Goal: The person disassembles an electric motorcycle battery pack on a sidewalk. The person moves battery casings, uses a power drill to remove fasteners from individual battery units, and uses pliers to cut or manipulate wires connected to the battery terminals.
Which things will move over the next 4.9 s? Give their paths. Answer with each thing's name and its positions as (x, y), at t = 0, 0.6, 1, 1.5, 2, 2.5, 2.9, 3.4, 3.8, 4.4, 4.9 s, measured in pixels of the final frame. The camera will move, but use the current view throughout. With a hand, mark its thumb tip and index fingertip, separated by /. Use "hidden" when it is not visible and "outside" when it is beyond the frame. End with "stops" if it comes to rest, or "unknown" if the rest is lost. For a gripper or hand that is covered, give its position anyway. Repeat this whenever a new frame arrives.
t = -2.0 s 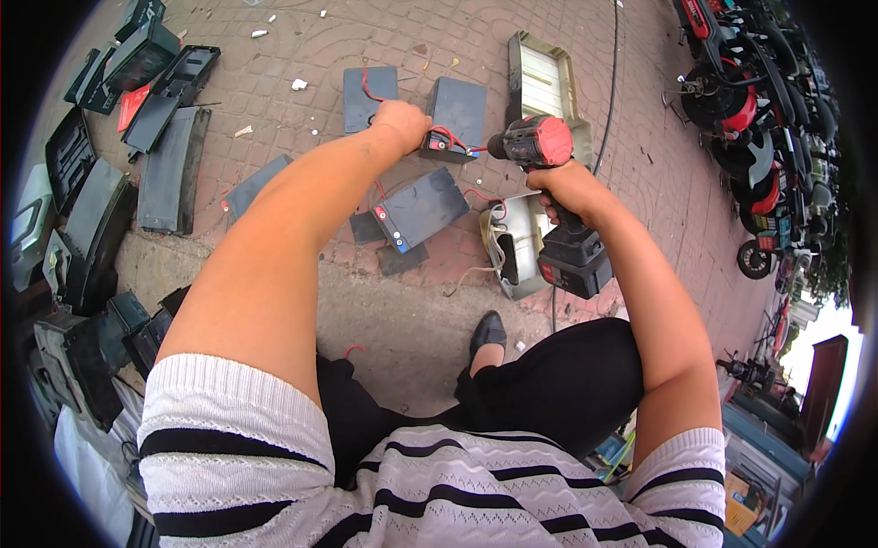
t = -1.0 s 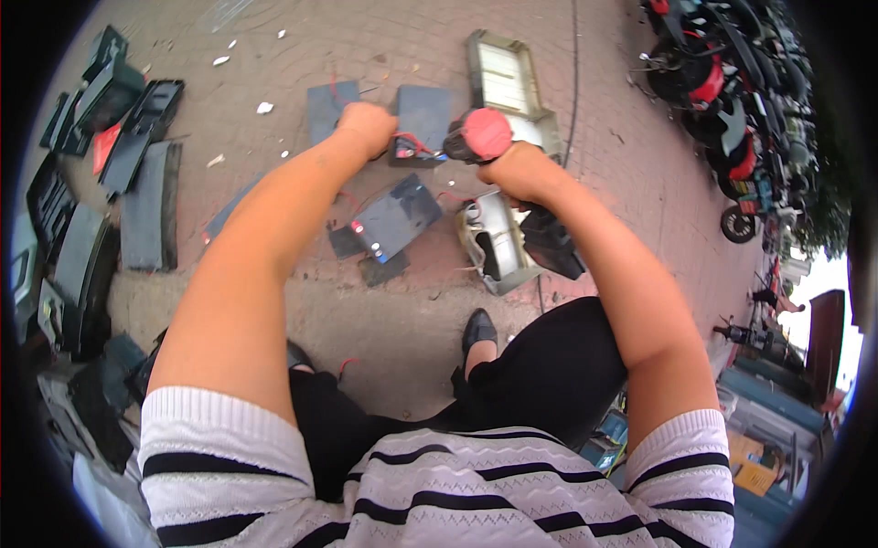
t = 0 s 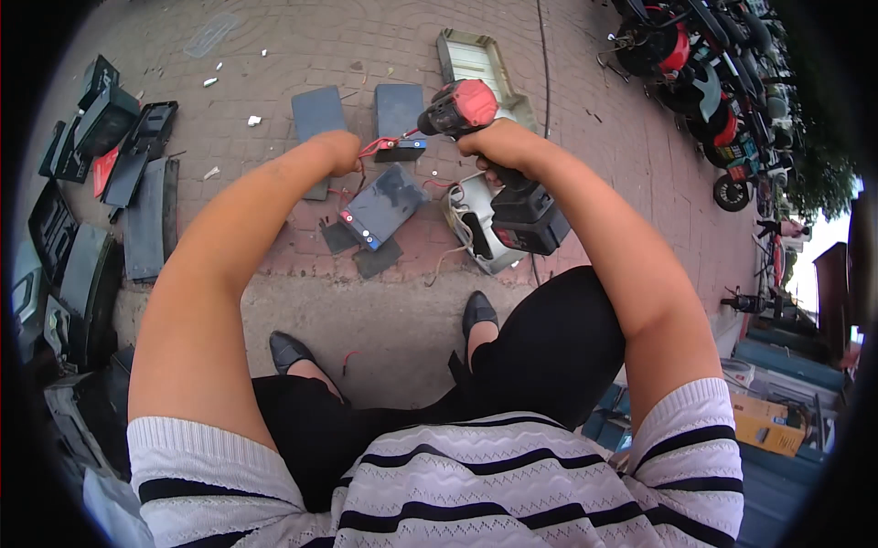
red and black cordless drill: (483, 148) (474, 141) (468, 114) (451, 131) (478, 146) (456, 146) (454, 147) (453, 148) (453, 147) (445, 141) (446, 143)
bunch of red wires: (370, 147) (370, 142) (358, 138) (338, 146) (353, 126) (357, 122) (356, 123) (353, 124) (352, 124) (352, 125) (343, 126)
dark gray lead-acid battery: (399, 118) (399, 118) (399, 118) (399, 118) (378, 125) stops
left hand: (360, 170)/(346, 162) (356, 165)/(341, 164) (348, 145)/(332, 147) (334, 155)/(315, 162) (354, 129)/(332, 143) (356, 122)/(334, 137) (355, 127)/(337, 132) (355, 127)/(333, 134) (353, 129)/(330, 135) (351, 129)/(329, 136) (340, 133)/(318, 139)
right hand: (462, 152)/(475, 158) (450, 146)/(460, 154) (457, 146)/(479, 159) (441, 158)/(460, 166) (454, 152)/(464, 155) (432, 154)/(440, 159) (431, 156)/(439, 159) (431, 155)/(440, 158) (429, 156)/(439, 159) (423, 150)/(438, 155) (419, 152)/(436, 156)

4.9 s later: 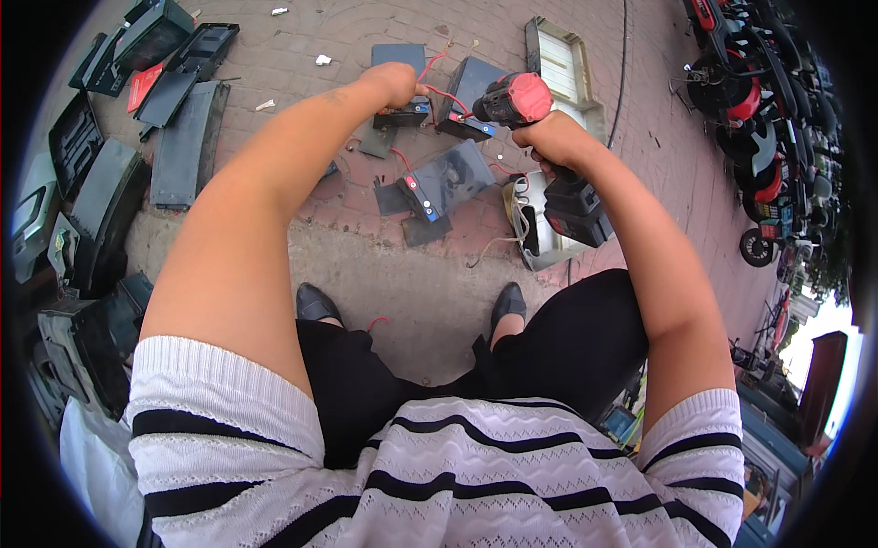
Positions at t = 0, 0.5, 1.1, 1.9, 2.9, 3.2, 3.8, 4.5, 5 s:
red and black cordless drill: (543, 140) (539, 153) (574, 163) (674, 155) (620, 173) (615, 163) (648, 173) (659, 226) (645, 256)
bunch of red wires: (431, 86) (409, 84) (376, 106) (373, 120) (386, 263) (415, 255) (472, 116) (508, 266) (482, 311)
dark gray lead-acid battery: (447, 179) (447, 179) (447, 179) (447, 179) (455, 208) (484, 216) (493, 216) stops
gray plastic casing half with handle: (546, 219) (546, 219) (546, 219) (546, 219) (546, 219) (546, 219) (604, 204) (584, 202) (568, 199)
left hand: (427, 92)/(401, 92) (403, 92)/(380, 88) (352, 140)/(345, 139) (364, 136)/(358, 140) (387, 272)/(379, 281) (385, 265)/(380, 275) (280, 124)/(247, 159) (400, 244)/(395, 272) (409, 335)/(401, 345)
right hand: (515, 140)/(529, 149) (517, 155)/(537, 164) (555, 172)/(555, 163) (655, 151)/(652, 150) (600, 168)/(600, 166) (591, 154)/(595, 158) (623, 164)/(627, 165) (646, 213)/(651, 211) (646, 242)/(644, 248)

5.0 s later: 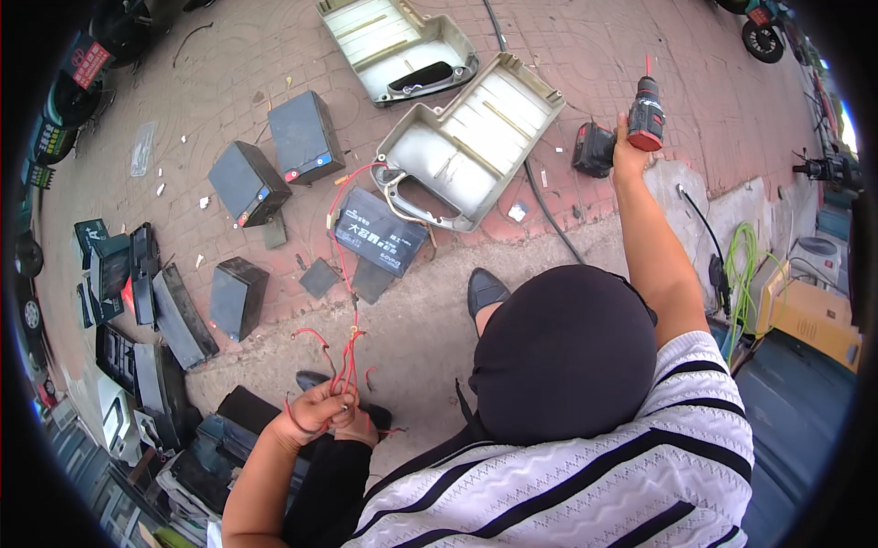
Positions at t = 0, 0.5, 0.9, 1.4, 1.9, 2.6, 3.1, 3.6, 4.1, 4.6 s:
red-handled pliers: hidden hidden hidden hidden (595, 309) (559, 241) (503, 155) (432, 165) (388, 214) (389, 214)
bunch of red wires: (343, 377) (364, 373) (371, 368) (383, 357) stops
gray plastic casing half with handle: (469, 144) (465, 147) (469, 146) (469, 146) (469, 146) (469, 146) (472, 146) (462, 163) (436, 193) (438, 203)
left hand: (351, 397)/(351, 407) (373, 398)/(374, 405) (390, 395)/(380, 395) (329, 375)/(329, 382) (354, 384)/(350, 385) (397, 223)/(382, 217) (391, 196)/(397, 199) (383, 225)/(375, 227) (306, 207)/(312, 216) (308, 202)/(311, 215)
right hand: (621, 114)/(627, 121) (624, 135)/(628, 139) (548, 161)/(550, 162) (489, 194)/(493, 192) (600, 248)/(601, 252) (587, 315)/(589, 316) (519, 170)/(510, 179) (443, 185)/(442, 184) (417, 230)/(407, 223) (435, 210)/(419, 206)

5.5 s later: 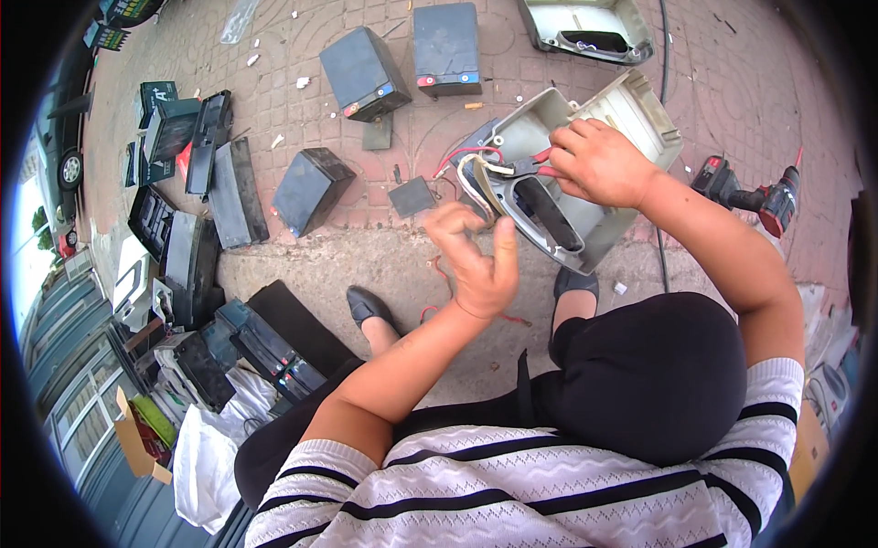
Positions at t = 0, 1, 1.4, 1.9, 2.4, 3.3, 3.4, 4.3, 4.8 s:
red-handled pliers: (535, 164) (547, 182) (545, 182) (570, 139) (586, 171) (551, 146) (551, 144) (563, 143) (562, 147)
gray plastic casing half with handle: (576, 171) (598, 156) (632, 168) (601, 174) (601, 162) (605, 171) stops
left hand: (499, 223)/(480, 220) (513, 202)/(500, 158) (518, 189)/(504, 140) (522, 186)/(512, 152) (518, 183)/(491, 139) (524, 191)/(488, 136) (525, 189)/(490, 134) (530, 188)/(499, 131) (535, 188)/(504, 129)
right hand: (560, 177)/(562, 160) (558, 209)/(565, 198) (576, 216)/(572, 215) (599, 171)/(608, 166) (615, 176)/(620, 160) (591, 151)/(591, 118) (592, 147)/(589, 109) (605, 153)/(603, 116) (603, 155)/(599, 116)

